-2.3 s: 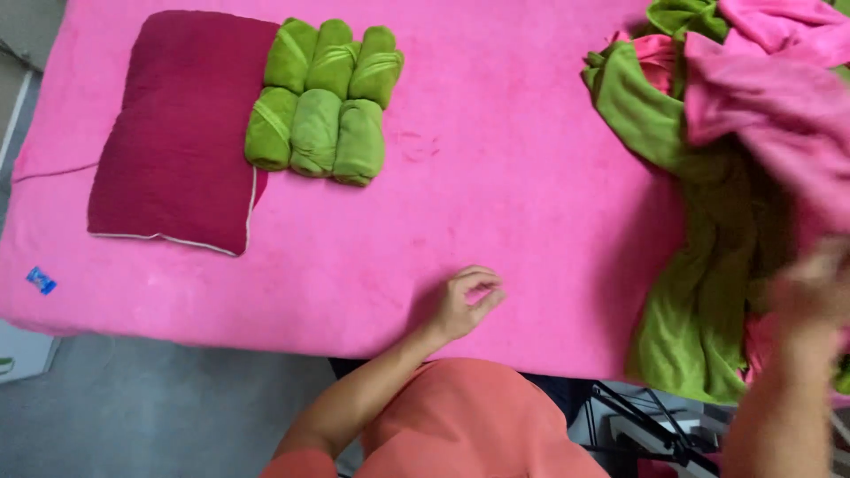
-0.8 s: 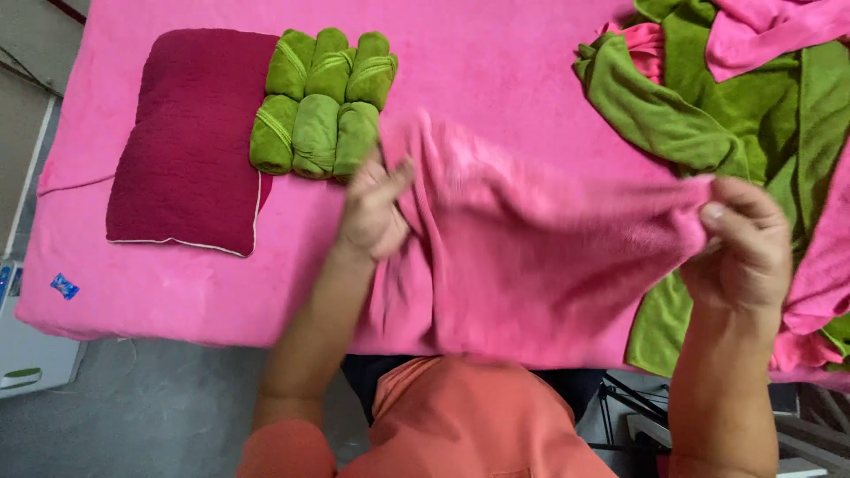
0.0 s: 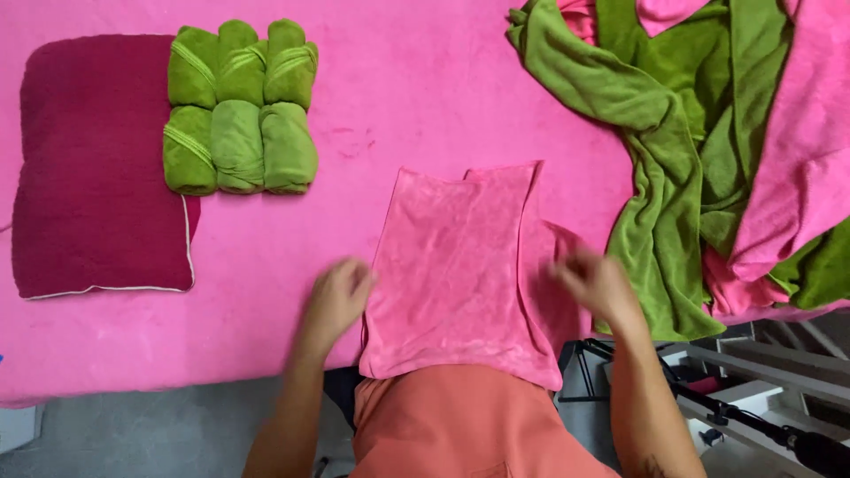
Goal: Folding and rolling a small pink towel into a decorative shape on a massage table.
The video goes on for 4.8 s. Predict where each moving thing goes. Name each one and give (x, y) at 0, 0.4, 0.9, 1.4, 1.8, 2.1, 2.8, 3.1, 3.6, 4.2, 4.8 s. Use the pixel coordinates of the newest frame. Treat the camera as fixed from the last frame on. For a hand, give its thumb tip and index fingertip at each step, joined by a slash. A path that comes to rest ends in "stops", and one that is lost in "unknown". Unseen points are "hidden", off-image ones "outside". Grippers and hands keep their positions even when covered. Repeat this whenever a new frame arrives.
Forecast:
small pink towel: (462, 276) (459, 275) (471, 283) (476, 287) (476, 288) (470, 286) (524, 214) (501, 203) (486, 252) (467, 180) (445, 218)
left hand: (375, 277)/(369, 273) (409, 184)/(401, 179) (406, 195)/(406, 178) (364, 240)/(367, 237) (411, 208)/(408, 204) (415, 205)/(410, 202) (301, 185)/(289, 172) (277, 212)/(253, 190) (293, 169)/(270, 154) (340, 289)/(344, 286) (365, 338)/(362, 336)
right hand: (557, 274)/(559, 273) (525, 173)/(526, 168) (508, 326)/(498, 325) (603, 361)/(590, 364) (588, 252)/(591, 247) (568, 248)/(573, 242) (744, 223)/(766, 208) (729, 218)/(756, 197) (721, 171)/(741, 157) (616, 245)/(613, 240) (555, 295)/(553, 288)

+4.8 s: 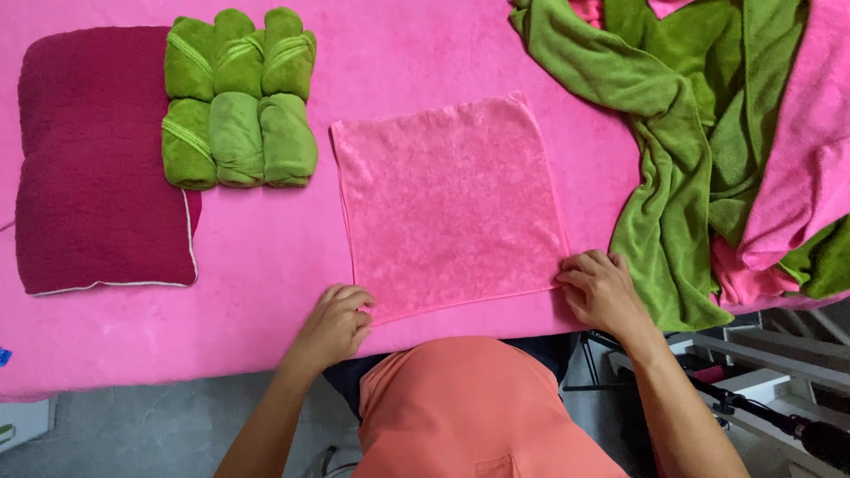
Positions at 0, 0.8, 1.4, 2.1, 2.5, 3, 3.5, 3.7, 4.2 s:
left hand: (370, 331)/(367, 329) (379, 188)/(376, 177) (333, 123)/(332, 123) (433, 156)/(413, 115) (419, 155)/(392, 121) (423, 158)/(414, 127) (433, 130)/(417, 97) (434, 131)/(416, 98) (420, 201)/(384, 166)
right hand: (561, 287)/(559, 281) (537, 145)/(535, 143) (534, 78)/(534, 75) (437, 141)/(434, 108) (450, 148)/(466, 108) (457, 138)/(458, 107) (440, 120)/(450, 82) (453, 144)/(479, 101) (457, 120)/(485, 76)

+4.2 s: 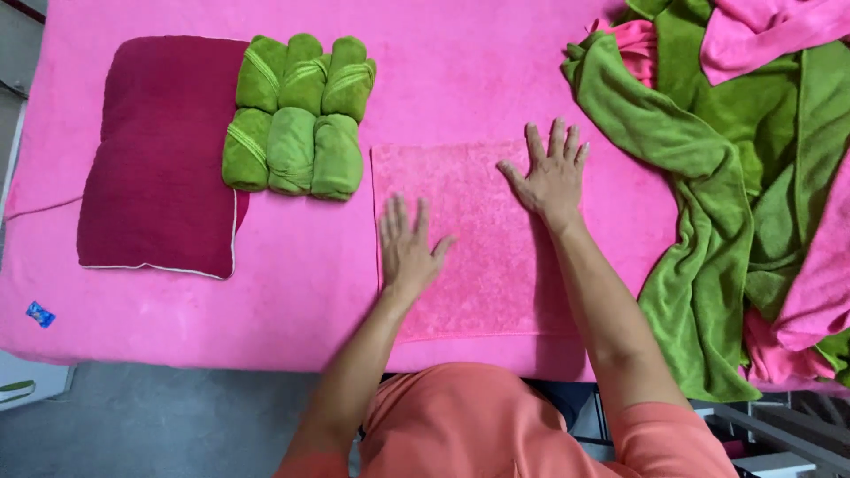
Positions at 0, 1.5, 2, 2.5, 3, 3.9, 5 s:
left hand: (450, 233)/(420, 196) (401, 268)/(368, 243) (392, 306)/(372, 296) (385, 317)/(370, 311) (445, 274)/(406, 235) (434, 191)/(409, 155) (402, 333)/(376, 321)
right hand: (497, 163)/(529, 124) (565, 253)/(589, 224) (571, 297)/(592, 297) (586, 305)/(599, 307) (520, 273)/(551, 237) (517, 179)/(547, 143) (584, 316)/(611, 289)

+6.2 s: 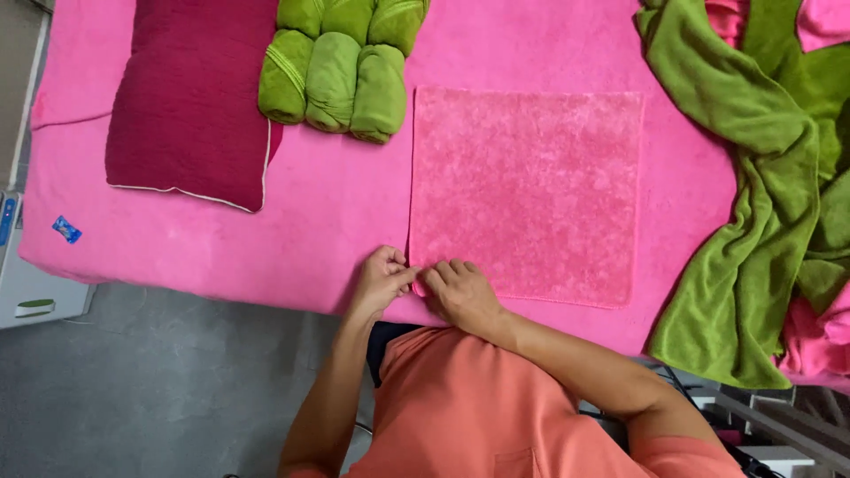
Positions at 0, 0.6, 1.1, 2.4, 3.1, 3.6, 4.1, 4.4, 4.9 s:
small pink towel: (525, 197) (541, 174) (563, 163) (559, 161) (566, 158) (564, 156) (563, 156) (563, 158) (568, 163)
left hand: (417, 271)/(404, 261) (426, 175)/(437, 154) (461, 104)/(467, 80) (444, 100)/(447, 84) (437, 88)/(421, 73) (449, 88)/(436, 78) (443, 87)/(432, 77) (445, 87)/(430, 74) (452, 98)/(428, 72)
right hand: (425, 297)/(429, 280) (533, 190)/(531, 190) (620, 109)/(623, 115) (625, 120)/(634, 124) (607, 269)/(634, 272) (601, 276)/(617, 278) (625, 270)/(626, 283) (622, 270)/(626, 288) (634, 274)/(661, 271)

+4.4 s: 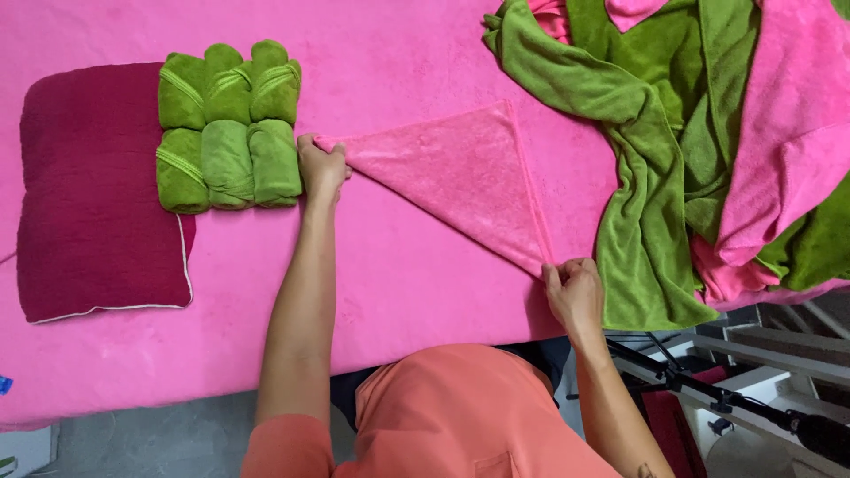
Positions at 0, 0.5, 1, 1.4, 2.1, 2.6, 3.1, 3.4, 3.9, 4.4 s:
small pink towel: (462, 179) (466, 183) (470, 207) stops
left hand: (340, 145)/(323, 138) (347, 154)/(318, 137) (391, 210)/(381, 195) (393, 207)/(370, 178) (408, 213)/(399, 180) (439, 228)/(422, 177) (460, 231)/(448, 183) (434, 221)/(419, 176) (424, 210)/(397, 175) (431, 218)/(401, 175)
right hand: (545, 264)/(556, 279) (557, 265)/(579, 254) (525, 215)/(527, 209) (447, 187)/(478, 142) (458, 168)/(494, 133) (511, 267)/(533, 223) (448, 209)/(456, 172) (458, 172)/(481, 133) (428, 210)/(449, 171) (528, 265)/(541, 228)

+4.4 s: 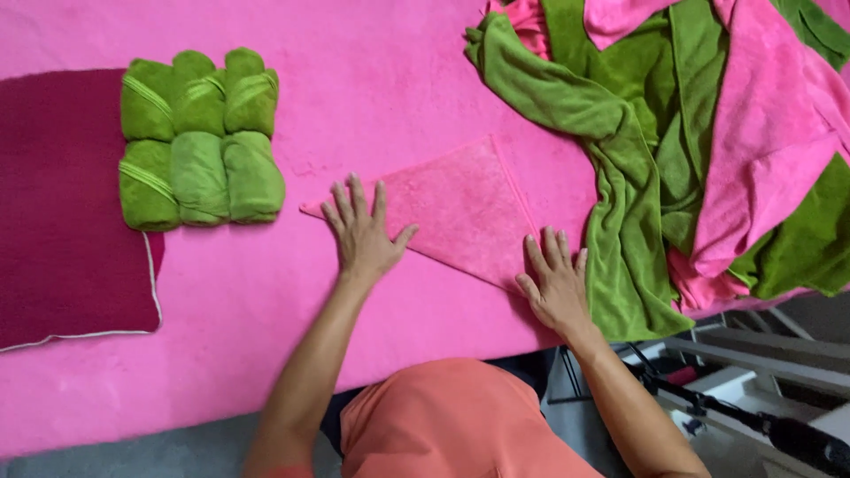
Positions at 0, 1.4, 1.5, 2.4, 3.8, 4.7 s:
small pink towel: (457, 216) (465, 220) (466, 224) (455, 235) stops
left hand: (415, 229)/(384, 185) (448, 194)/(447, 192) (435, 177)/(444, 186) (452, 230)/(417, 188) (446, 243)/(444, 190) (454, 252)/(443, 188)
right hand: (512, 274)/(524, 237) (471, 152)/(476, 142) (476, 160)/(476, 148) (510, 214)/(496, 217) (444, 251)/(456, 204) (460, 263)/(487, 209)

